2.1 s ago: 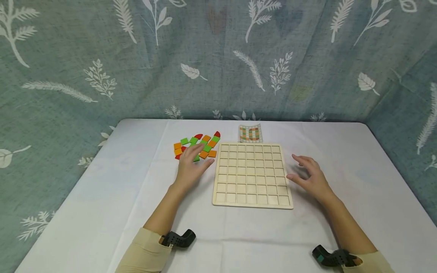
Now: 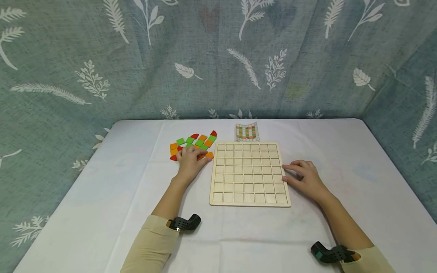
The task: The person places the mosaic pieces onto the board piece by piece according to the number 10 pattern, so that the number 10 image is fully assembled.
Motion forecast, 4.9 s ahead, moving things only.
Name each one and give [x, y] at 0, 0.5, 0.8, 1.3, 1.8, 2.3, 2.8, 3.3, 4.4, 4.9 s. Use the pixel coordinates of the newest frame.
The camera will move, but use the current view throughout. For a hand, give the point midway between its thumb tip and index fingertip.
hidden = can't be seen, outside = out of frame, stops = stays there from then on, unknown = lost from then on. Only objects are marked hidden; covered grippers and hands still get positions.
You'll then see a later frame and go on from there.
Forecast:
orange square tile: [210, 155] [213, 153] [216, 153] [221, 154] stops
orange square tile: [202, 154] [202, 154] [202, 154] [202, 154] [202, 154] [204, 154] [206, 156] [207, 156] [228, 161] [229, 161]
left hand: [201, 155] [205, 153] [208, 152] [213, 152] [203, 152] [196, 154] [197, 156] [197, 157] [219, 160] [219, 160]

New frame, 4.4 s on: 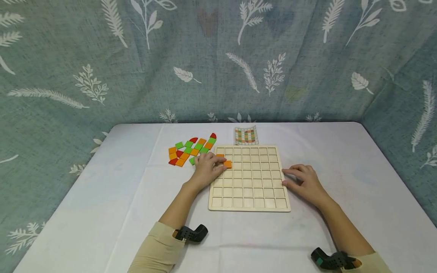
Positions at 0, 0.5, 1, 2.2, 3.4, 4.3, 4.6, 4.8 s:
green square tile: [193, 161] [193, 161] hidden [194, 160] [213, 155] [229, 157] stops
left hand: [218, 164] [218, 164] [210, 160] [187, 159] [205, 155] [221, 155] stops

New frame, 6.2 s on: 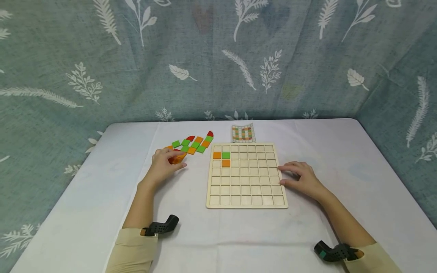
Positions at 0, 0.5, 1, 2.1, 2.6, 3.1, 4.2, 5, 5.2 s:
orange square tile: [177, 161] [178, 161] [183, 163] [201, 166] [217, 170] [223, 175] [226, 180] stops
left hand: [178, 159] [168, 161] [173, 163] [193, 168] [208, 171] [215, 177] [218, 180] [203, 163] [196, 158]

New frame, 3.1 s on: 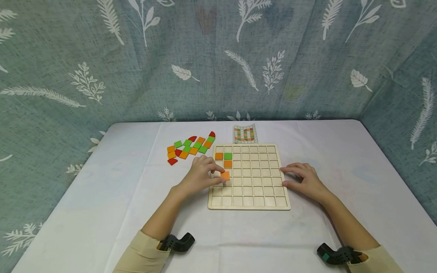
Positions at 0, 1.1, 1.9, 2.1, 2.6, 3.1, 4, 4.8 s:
orange square tile: [184, 155] [184, 155] [184, 155] [184, 155] [184, 155] [184, 155] [187, 158] [199, 168]
left hand: [217, 177] [219, 180] [205, 164] [198, 158] [179, 151] [178, 155] [180, 158] [190, 169]

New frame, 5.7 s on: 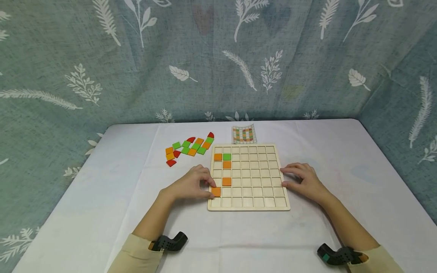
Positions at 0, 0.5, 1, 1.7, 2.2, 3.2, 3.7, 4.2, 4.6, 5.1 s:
orange square tile: [193, 152] [193, 152] [193, 152] [193, 152] [193, 153] [199, 166] [209, 170] [224, 177] [234, 185] [236, 189]
left hand: [206, 193] [206, 189] [199, 174] [187, 152] [185, 152] [192, 166] [201, 171] [217, 178] [226, 186] [228, 190]

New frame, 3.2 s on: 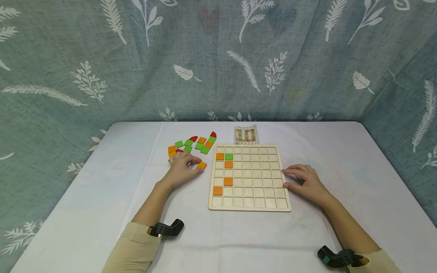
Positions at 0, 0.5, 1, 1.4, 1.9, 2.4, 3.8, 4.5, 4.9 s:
orange square tile: [201, 165] [211, 169] [226, 177] [236, 185] [237, 189] stops
left hand: [194, 165] [203, 170] [218, 178] [228, 185] [230, 189] [230, 189] [218, 178] [199, 155] [197, 149]

